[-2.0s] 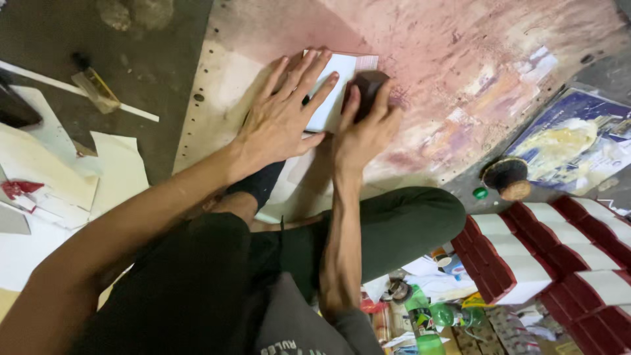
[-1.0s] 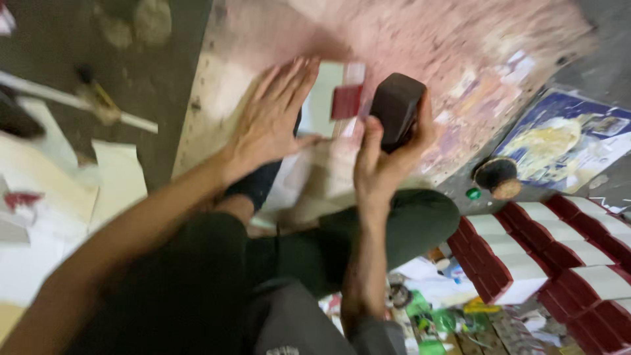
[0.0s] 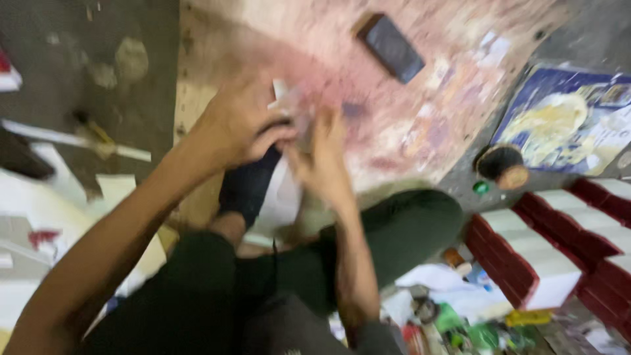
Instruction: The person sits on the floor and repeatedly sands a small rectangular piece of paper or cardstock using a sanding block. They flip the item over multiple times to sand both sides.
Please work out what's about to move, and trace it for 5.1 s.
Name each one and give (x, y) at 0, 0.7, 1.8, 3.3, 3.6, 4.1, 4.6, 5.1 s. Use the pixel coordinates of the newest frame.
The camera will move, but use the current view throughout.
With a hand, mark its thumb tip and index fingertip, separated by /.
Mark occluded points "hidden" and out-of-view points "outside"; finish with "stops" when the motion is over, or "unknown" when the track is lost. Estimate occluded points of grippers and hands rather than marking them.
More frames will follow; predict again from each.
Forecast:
stack of red and white cards: (294, 113) (316, 121) (285, 131) (298, 106) (307, 106) (309, 109) (316, 103) (314, 106)
left hand: (293, 137)/(300, 102) (296, 121)/(304, 103) (255, 157)/(278, 135) (310, 123)/(303, 95) (315, 123)/(303, 94) (317, 120)/(298, 87) (323, 113)/(307, 74) (329, 109)/(307, 71)
right hand: (294, 145)/(323, 109) (321, 129)/(342, 112) (317, 140)/(317, 140) (318, 134)/(321, 104) (326, 144)/(323, 110) (390, 113)/(421, 103) (366, 95)/(376, 86) (371, 95)/(362, 96)

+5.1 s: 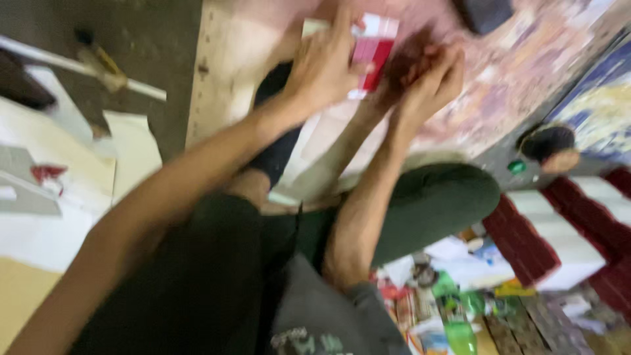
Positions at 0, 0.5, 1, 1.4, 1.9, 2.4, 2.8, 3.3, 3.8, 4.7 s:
dark sanding block: (483, 10) (483, 10) (483, 10) outside (412, 61) (392, 37) (386, 30) (404, 16) outside outside
stack of red and white cards: (361, 53) (331, 36) (349, 53) (350, 50) (352, 49) (337, 40) (336, 45) (338, 41) (363, 54) (307, 95)
left hand: (376, 60)/(361, 7) (318, 113)/(370, 92) (326, 126)/(360, 71) (334, 124)/(363, 69) (334, 117)/(349, 69) (327, 110)/(339, 71) (322, 107)/(330, 68) (341, 80)/(342, 23) (370, 81)/(383, 11) (274, 90)/(302, 84)
right hand: (430, 46)/(418, 48) (349, 93)/(375, 71) (426, 15)/(493, 5) outside (412, 49)/(436, 36) (383, 45)/(424, 29) (376, 35)/(418, 9) (387, 43)/(416, 12) (378, 86)/(380, 68) (320, 133)/(348, 60)

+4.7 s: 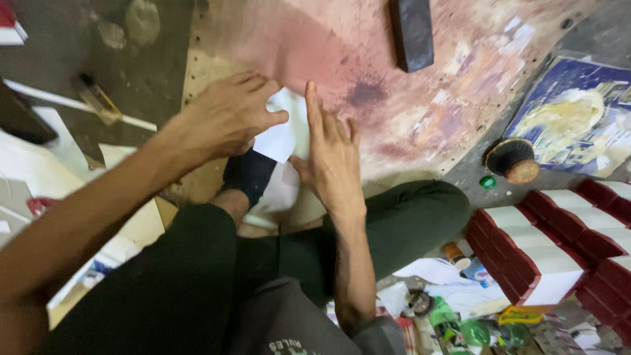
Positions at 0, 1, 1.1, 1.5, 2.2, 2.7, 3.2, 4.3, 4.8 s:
stack of red and white cards: (284, 126) (322, 89) (324, 93) (298, 91) (323, 93) (322, 93) (328, 90) (323, 86) (320, 92)
left hand: (254, 124)/(279, 117) (298, 116)/(307, 92) (314, 111)/(310, 89) (289, 94)/(297, 87) (323, 112)/(317, 99) (325, 106)/(318, 91) (333, 99)/(325, 79) (303, 154)/(333, 107) (309, 156)/(337, 107)
right hand: (299, 160)/(314, 94) (336, 122)/(345, 104) (324, 117)/(333, 108) (291, 124)/(305, 95) (333, 128)/(336, 94) (400, 60)/(427, 45) (393, 108)/(405, 99) (330, 110)/(345, 106) (374, 71)/(386, 79)

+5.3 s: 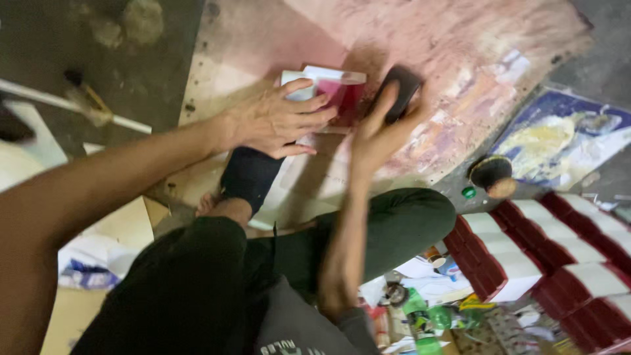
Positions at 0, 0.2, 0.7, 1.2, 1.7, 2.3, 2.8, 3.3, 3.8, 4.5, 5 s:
dark sanding block: (396, 95) (375, 109) (354, 92) (377, 95) (415, 60) (426, 59) stops
stack of red and white cards: (327, 97) (327, 96) (315, 90) (321, 96) (326, 99) outside outside outside hidden hidden hidden
stack of red and white cards: hidden hidden hidden hidden hidden hidden hidden hidden (294, 124) (287, 126) (330, 99)
left hand: (313, 155)/(332, 116) (311, 152)/(329, 113) (312, 150)/(327, 107) (300, 139)/(310, 102) (322, 128)/(309, 77) outside outside outside (274, 122)/(282, 81) (245, 127)/(273, 116) (298, 113)/(315, 90)
right hand: (395, 86)/(430, 81) (378, 97)/(394, 89) (348, 95)/(379, 82) (359, 97)/(388, 82) (384, 90)/(408, 75) outside unknown

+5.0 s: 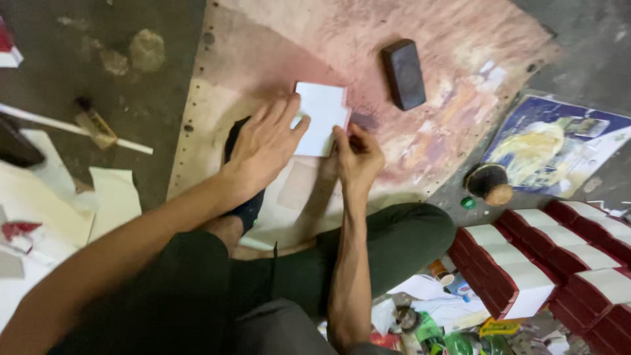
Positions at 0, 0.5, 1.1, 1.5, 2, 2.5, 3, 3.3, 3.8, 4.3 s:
stack of red and white cards: (319, 118) (298, 115) (306, 113) (312, 112) (311, 114) (316, 111) (315, 104) (319, 114) (301, 111) (319, 117)
left hand: (290, 133)/(305, 109) (296, 130)/(284, 116) (306, 157)/(328, 140) (303, 161)/(335, 133) (310, 157)/(332, 134) (308, 167)/(338, 130) (305, 147)/(347, 112) (314, 160)/(348, 110) (303, 161)/(303, 108) (316, 164)/(349, 111)
right hand: (330, 133)/(340, 129) (295, 142)/(299, 134) (310, 138)/(322, 111) (332, 147)/(332, 113) (364, 78)/(368, 66) (396, 95)/(400, 80) (321, 144)/(338, 121) (365, 112)/(388, 90) (319, 138)/(332, 123) (350, 147)/(393, 115)

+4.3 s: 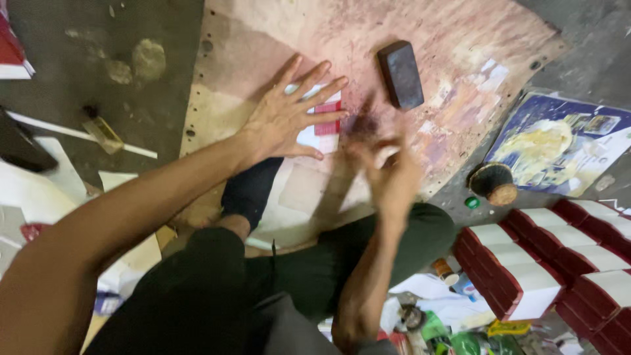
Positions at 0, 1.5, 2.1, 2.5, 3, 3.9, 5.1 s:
dark sanding block: (400, 75) (335, 105) (400, 63) stops
stack of red and white cards: (317, 118) (309, 117) (311, 117) (278, 131) (313, 117) (270, 139) (312, 113)
left hand: (316, 165)/(347, 112) (305, 165)/(293, 90) (304, 132)/(303, 106) (253, 150)/(260, 133) (301, 124)/(297, 104) (238, 148)/(263, 129) (289, 152)/(297, 115)
right hand: (348, 148)/(391, 115) (333, 105)/(358, 87) (374, 106)/(386, 90) (293, 154)/(298, 123) (324, 129)/(362, 104) (294, 167)/(304, 114) (328, 143)/(334, 130)

